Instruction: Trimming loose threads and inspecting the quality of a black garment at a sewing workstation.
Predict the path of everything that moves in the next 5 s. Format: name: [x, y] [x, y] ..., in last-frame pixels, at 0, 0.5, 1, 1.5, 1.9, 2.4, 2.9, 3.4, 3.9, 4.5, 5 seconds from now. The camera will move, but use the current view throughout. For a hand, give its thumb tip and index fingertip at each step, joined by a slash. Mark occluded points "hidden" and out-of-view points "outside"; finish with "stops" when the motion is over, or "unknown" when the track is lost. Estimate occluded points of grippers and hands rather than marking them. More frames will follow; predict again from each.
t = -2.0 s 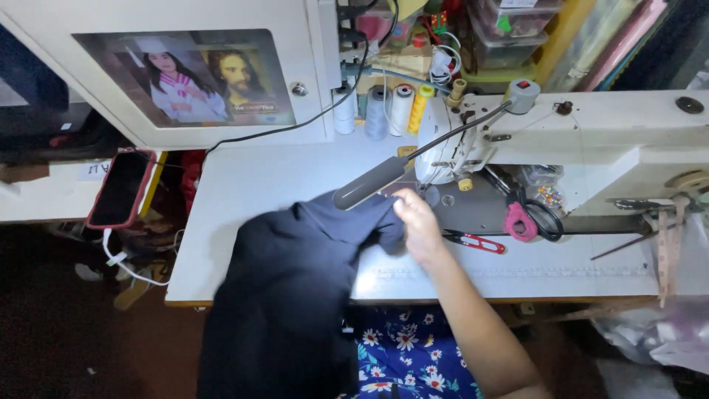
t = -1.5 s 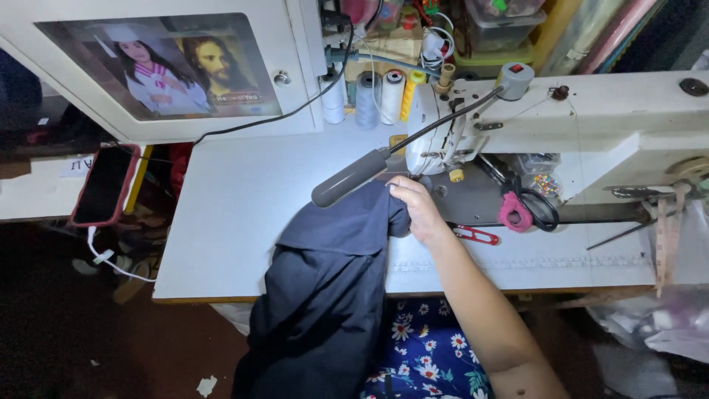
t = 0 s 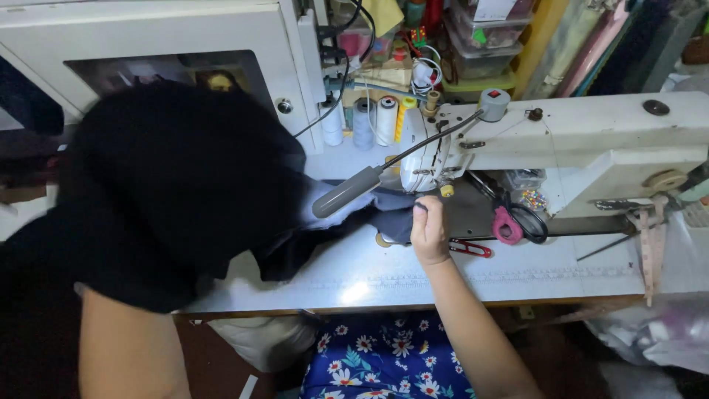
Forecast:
black garment: [199, 194] [225, 228] [232, 237] [252, 238] [252, 238] [252, 244] [258, 238] stops
pink and black handled scissors: [502, 206] [502, 206] [502, 206] [502, 206] [497, 206] [501, 209] [512, 255] [508, 315] [504, 337] [498, 343] [498, 342]
left hand: [93, 83]/[109, 114] [75, 302]/[119, 307] [97, 317]/[70, 312] [332, 319]/[344, 299] [347, 293]/[347, 295] [366, 267]/[376, 261] [441, 258]/[434, 268] [442, 266]/[440, 261] [445, 267]/[441, 265] [430, 263]/[441, 269] [441, 272]/[433, 255]
right hand: [419, 207]/[418, 200] [412, 232]/[401, 226] [448, 249]/[434, 254] [510, 246]/[516, 230] [506, 230]/[515, 225] [512, 236]/[519, 225] [519, 291]/[529, 287] [508, 370]/[531, 368] [507, 397]/[528, 393] outside/[520, 397] outside/[519, 398]

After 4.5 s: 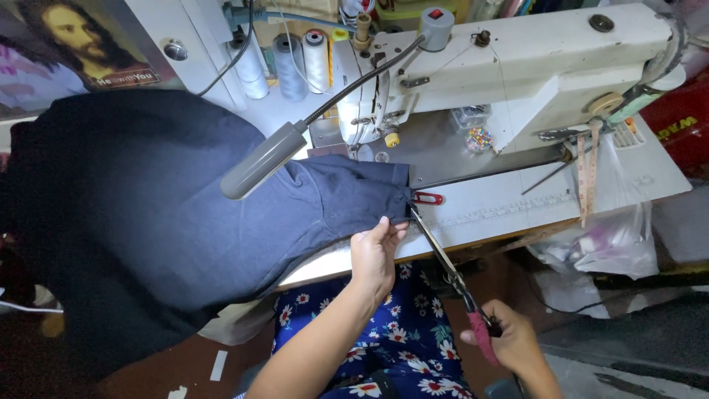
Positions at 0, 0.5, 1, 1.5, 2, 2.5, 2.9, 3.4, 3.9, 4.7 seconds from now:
pink and black handled scissors: [458, 284] [457, 283] [459, 288] [475, 282] [452, 286] [441, 273] [437, 270] [432, 271] [432, 273] [407, 314]
left hand: [387, 217]/[398, 221] [398, 226]/[389, 208] [401, 232]/[387, 236] [396, 251]/[404, 243] [368, 197]/[377, 196] [370, 209]/[378, 195] [370, 215]/[379, 196] [369, 219]/[378, 201] [367, 212]/[371, 198] [332, 275]/[307, 256]
right hand: [462, 336]/[479, 328] [462, 336]/[478, 330] [462, 338]/[479, 332] [470, 333]/[489, 330] [459, 344]/[477, 336] [448, 327]/[469, 322] [444, 325]/[461, 319] [438, 325]/[455, 318] [436, 326]/[456, 320] [422, 367]/[438, 353]

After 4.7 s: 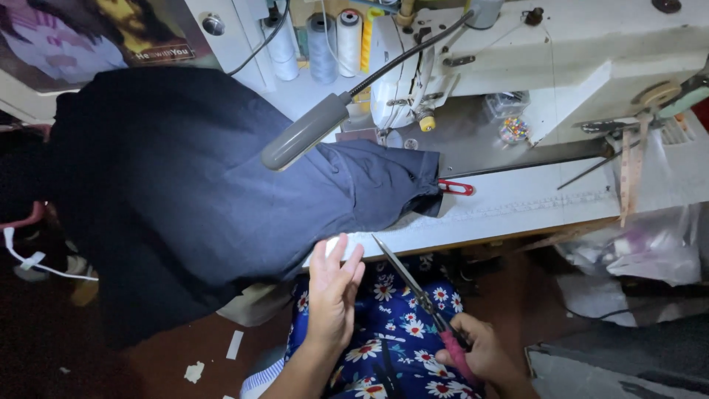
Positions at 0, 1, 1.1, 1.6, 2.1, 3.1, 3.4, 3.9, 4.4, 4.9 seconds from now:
black garment: [216, 191] [220, 202] [219, 201] [214, 203] [212, 197] [223, 201] [224, 204] [222, 208] stops
pink and black handled scissors: [424, 303] [388, 306] [388, 306] [387, 300] [405, 287] [419, 314] [448, 319] [401, 307] [403, 293] [402, 299]
left hand: [352, 258]/[327, 238] [336, 225]/[337, 212] [335, 224]/[338, 212] [343, 227]/[338, 205] [325, 222]/[340, 193] [345, 229]/[351, 213] [349, 225]/[368, 215] [358, 224]/[366, 217] [360, 230]/[362, 225] [355, 236]/[355, 230]
right hand: [436, 358]/[452, 346] [399, 340]/[403, 345] [399, 342]/[402, 345] [387, 353]/[406, 342] [414, 339]/[414, 333] [424, 367]/[425, 361] [439, 369]/[439, 353] [401, 352]/[405, 349] [403, 348]/[428, 341] [400, 356]/[418, 346]

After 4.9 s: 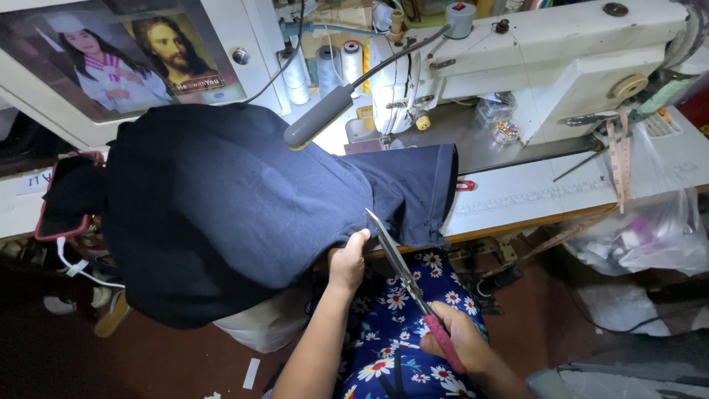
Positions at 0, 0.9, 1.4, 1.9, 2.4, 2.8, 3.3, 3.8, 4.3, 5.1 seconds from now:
pink and black handled scissors: [412, 288] [411, 288] [425, 313] [426, 296] [422, 294] [421, 298] stops
left hand: [364, 230]/[365, 226] [365, 228]/[366, 223] [381, 217]/[383, 218] [378, 229]/[375, 227] [379, 233]/[371, 227] [376, 235]/[373, 231] [375, 237]/[373, 235] [375, 238]/[373, 233] [375, 237]/[373, 235] [356, 230]/[364, 224]
right hand: [414, 342]/[431, 334] [409, 337]/[426, 334] [441, 335]/[443, 355] [431, 344]/[445, 346] [423, 347]/[443, 344] [421, 351]/[446, 346] [419, 348]/[445, 349] [418, 349]/[439, 348] [419, 343]/[447, 345] [427, 349]/[450, 346]

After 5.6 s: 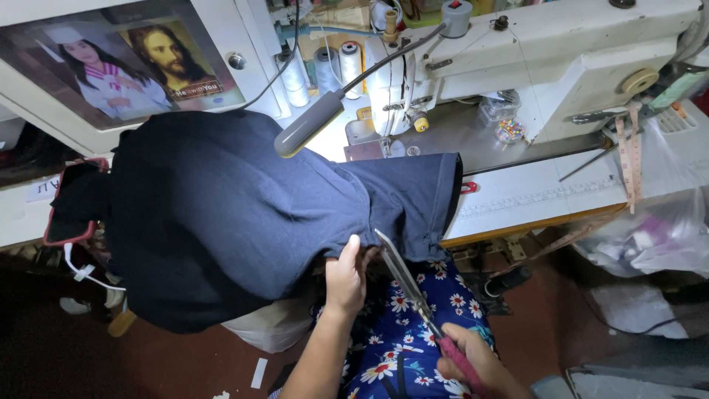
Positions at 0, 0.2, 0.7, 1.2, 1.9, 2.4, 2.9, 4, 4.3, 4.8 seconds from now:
black garment: [246, 216] [249, 216] [248, 217] [249, 217] [247, 218] [247, 218] [220, 211] [227, 209] [221, 208] [220, 209]
pink and black handled scissors: [424, 311] [420, 319] [411, 301] [408, 294] [410, 305] [447, 298] [457, 318] [496, 162] [483, 162] [490, 167]
left hand: [353, 238]/[360, 225] [360, 243]/[376, 238] [365, 248]/[378, 237] [369, 247]/[382, 235] [343, 239]/[360, 221] [319, 234]/[343, 224] [245, 172]/[289, 163] [357, 211]/[352, 202] [350, 192]/[347, 198] [314, 198]/[316, 168]
right hand: [429, 359]/[446, 356] [424, 366]/[424, 359] [414, 348]/[431, 350] [409, 338]/[433, 341] [419, 345]/[431, 350] [456, 334]/[464, 350] [469, 351]/[458, 351] [507, 197]/[511, 187] [490, 194]/[502, 178] [398, 219]/[390, 194]

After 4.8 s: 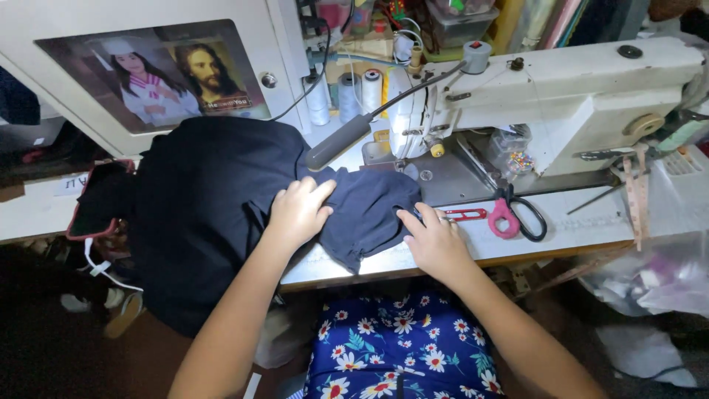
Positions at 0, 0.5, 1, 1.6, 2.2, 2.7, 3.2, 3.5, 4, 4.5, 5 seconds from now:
black garment: [238, 216] [228, 221] [226, 230] [215, 218] [239, 218] [242, 223] [241, 225] [235, 226] [239, 222] stops
gray gooseneck lamp: [338, 142] [338, 142] [338, 142] [338, 142] [338, 142] [338, 142] [338, 142] [332, 147] [361, 149] stops
left hand: [329, 211]/[333, 183] [282, 236]/[277, 252] [357, 197]/[364, 177] [329, 170]/[329, 169] [334, 237]/[341, 234] [360, 275]/[349, 255] [350, 247]/[353, 241] [354, 269]/[357, 256] [364, 266]/[352, 259] [360, 268]/[350, 252] [351, 272]/[346, 263]
right hand: [408, 238]/[402, 213] [347, 167]/[340, 141] [338, 151]/[339, 147] [361, 192]/[344, 184] [404, 225]/[403, 227] [496, 217]/[498, 200] [417, 218]/[419, 169] [316, 184]/[295, 151] [353, 204]/[343, 166] [512, 224]/[520, 215] [520, 230]/[526, 223]

